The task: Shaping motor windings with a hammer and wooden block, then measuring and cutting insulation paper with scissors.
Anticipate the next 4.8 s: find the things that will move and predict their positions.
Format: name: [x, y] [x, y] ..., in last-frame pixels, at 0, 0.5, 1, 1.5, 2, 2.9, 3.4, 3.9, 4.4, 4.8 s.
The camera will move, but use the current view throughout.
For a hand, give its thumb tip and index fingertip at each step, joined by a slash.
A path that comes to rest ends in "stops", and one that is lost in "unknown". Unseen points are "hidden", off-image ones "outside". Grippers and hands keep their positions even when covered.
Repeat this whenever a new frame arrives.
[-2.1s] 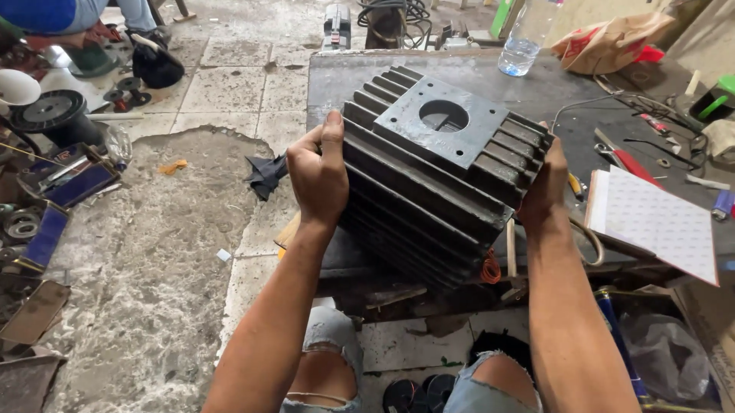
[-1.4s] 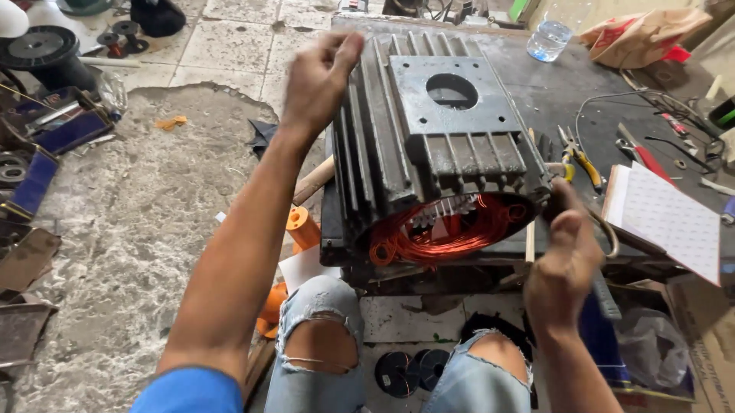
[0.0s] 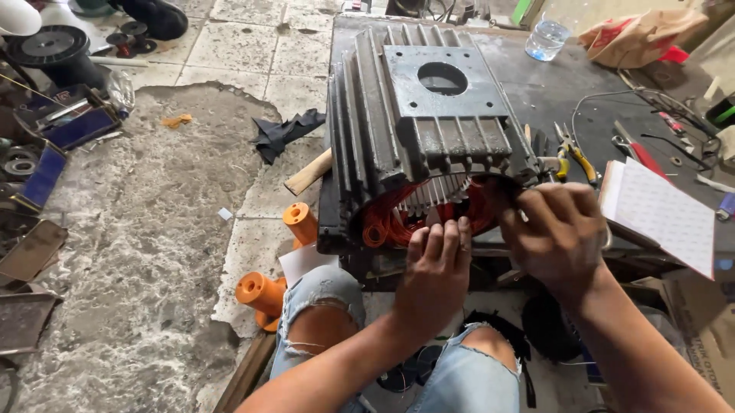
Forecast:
yellow-faced hammer: [549, 172] [561, 208] [600, 201] [530, 264] [495, 293] [447, 269] [466, 282] [478, 270] [496, 264] [484, 267]
left hand: [459, 250]/[465, 219] [458, 256]/[466, 226] [458, 261]/[466, 227] [456, 266]/[463, 233] [483, 266]/[483, 242] [468, 267]/[488, 236] [476, 270]/[486, 240] [414, 271]/[429, 242] stops
right hand: [489, 196]/[482, 192] [548, 215]/[561, 205] [589, 204]/[585, 201] [546, 312]/[538, 271] [498, 324]/[523, 277] [445, 300]/[443, 250] [474, 310]/[467, 251] [491, 322]/[491, 262] [505, 313]/[485, 247] [523, 314]/[494, 260]

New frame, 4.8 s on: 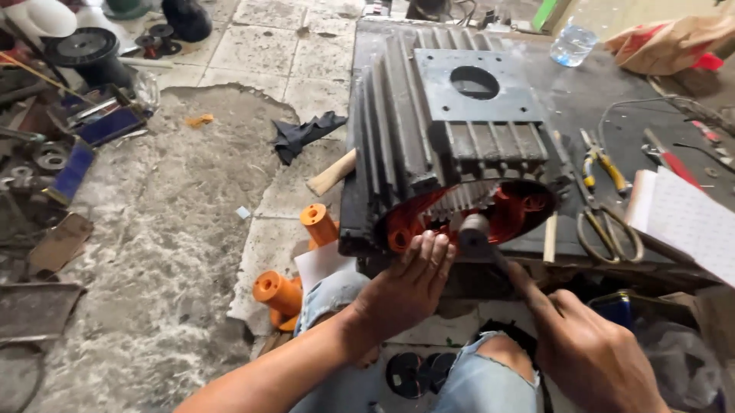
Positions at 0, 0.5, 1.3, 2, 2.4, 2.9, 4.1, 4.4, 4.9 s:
yellow-faced hammer: [511, 275] [523, 283] [524, 286] [492, 258] [508, 276] [633, 258] [591, 197] stops
left hand: [440, 276]/[454, 246] [440, 279]/[454, 247] [457, 262]/[468, 229] [431, 279]/[450, 254] [432, 276]/[442, 261] [449, 277]/[465, 259] [466, 249]/[471, 241] stops
right hand: [550, 325]/[521, 268] [560, 316]/[538, 280] [562, 303]/[538, 277] [528, 314]/[504, 252] [523, 323]/[514, 270] [622, 281]/[633, 252] [509, 251]/[479, 228] [505, 251]/[483, 222] [524, 244]/[575, 212]

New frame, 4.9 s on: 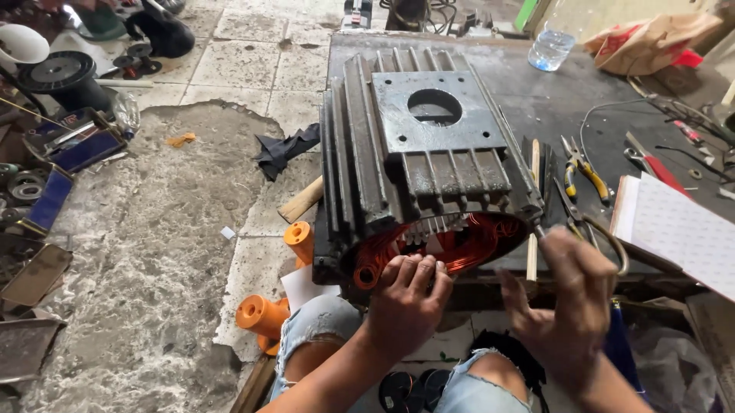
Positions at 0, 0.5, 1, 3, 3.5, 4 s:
yellow-faced hammer: [542, 233] [542, 233] [556, 257] hidden hidden [575, 360]
flat wooden stick: [301, 200] [301, 200] [301, 200] [389, 288] [490, 328] [468, 320]
left hand: [440, 276]/[444, 269] [443, 273]/[438, 265] [438, 266]/[436, 262] [320, 359]/[369, 366] [493, 352]/[519, 401] [446, 310]/[494, 356]
right hand: [492, 275]/[540, 242] [488, 254]/[553, 210] [550, 270]/[566, 252] unknown

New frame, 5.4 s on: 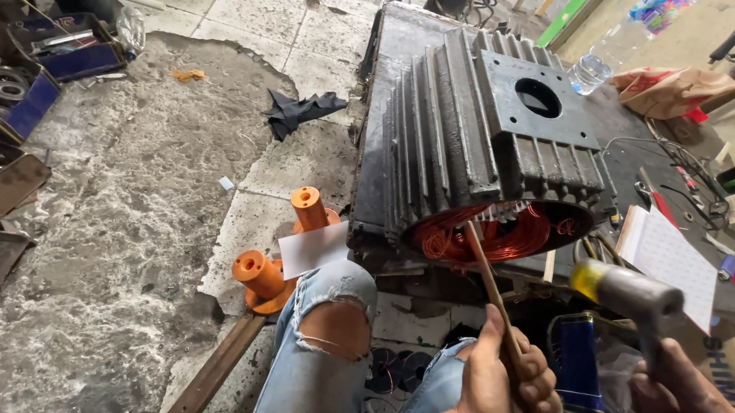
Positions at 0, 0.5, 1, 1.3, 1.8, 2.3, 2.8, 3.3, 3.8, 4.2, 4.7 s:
yellow-faced hammer: [650, 344] [636, 356] [466, 287] [482, 295] [489, 301] [453, 282] [480, 301] [600, 303] [583, 233] [593, 253] [593, 253]
flat wooden stick: [496, 304] [496, 310] [357, 294] [385, 251] [372, 253] [378, 248] [383, 253] [341, 269] [376, 322] [410, 312] [632, 265]
left hand: [486, 306]/[515, 357] [521, 330]/[506, 370] [383, 331]/[418, 354] [385, 258]/[416, 294] [372, 264]/[401, 288] [381, 265]/[408, 296] [385, 265]/[408, 294] [344, 282]/[379, 272] [387, 352]/[408, 353] [421, 335]/[435, 328] [626, 352]/[612, 276]
right hand: [644, 368]/[644, 371] [612, 355]/[588, 382] [459, 312]/[475, 281] [473, 319]/[494, 290] [461, 320]/[481, 281] [445, 310]/[465, 270] [471, 334]/[496, 299] [586, 328]/[612, 300] [579, 246]/[588, 225] [524, 275]/[525, 264] [588, 332]/[586, 309]

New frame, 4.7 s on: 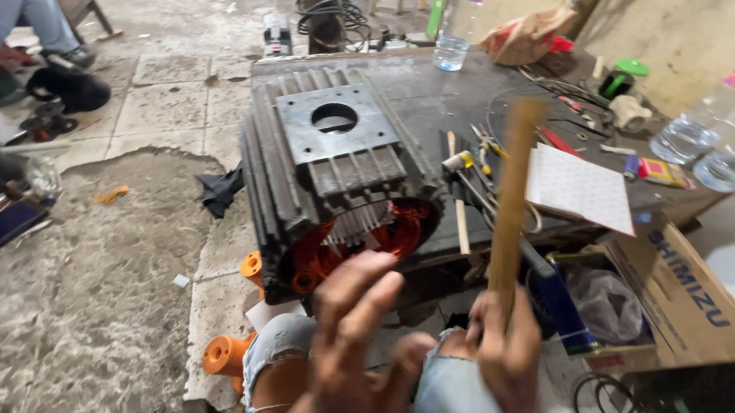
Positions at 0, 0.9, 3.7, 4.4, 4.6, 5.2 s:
flat wooden stick: [510, 218] [484, 163] stops
roll of white insulation paper: hidden outside [528, 277] [520, 270] [561, 276] [632, 364]
left hand: [416, 338]/[393, 271] [361, 204]/[331, 162] [542, 257]/[469, 139] [574, 173]/[461, 89] [614, 191]/[502, 74] [553, 363]/[545, 267]
right hand: [490, 298]/[488, 275] [440, 216]/[443, 199] [683, 61]/outside [531, 339]/[556, 310] [585, 345]/[593, 350] unknown

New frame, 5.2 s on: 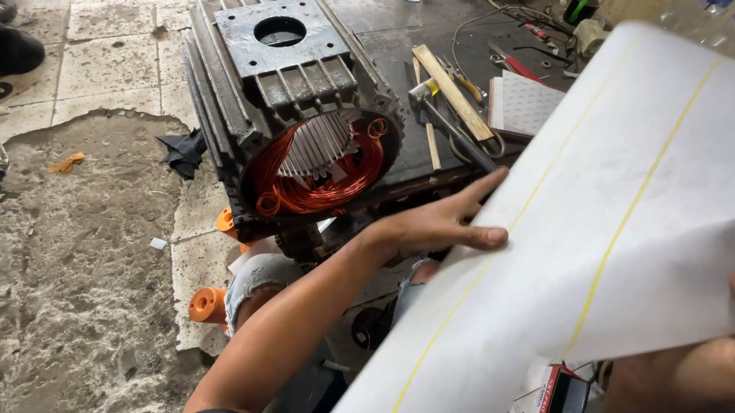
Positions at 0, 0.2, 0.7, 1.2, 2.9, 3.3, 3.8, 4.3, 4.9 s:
yellow-faced hammer: [457, 134] [457, 134] [457, 134] [457, 134] [457, 134] [457, 134] [457, 134] [457, 134] [470, 101]
roll of white insulation paper: [574, 241] [558, 254] [466, 264] [425, 266] [282, 196] [280, 252] [232, 302] [215, 284] [208, 280]
left hand: [502, 237]/[504, 172] [493, 244]/[512, 229] [432, 234]/[461, 211] [395, 193]/[407, 217] unknown

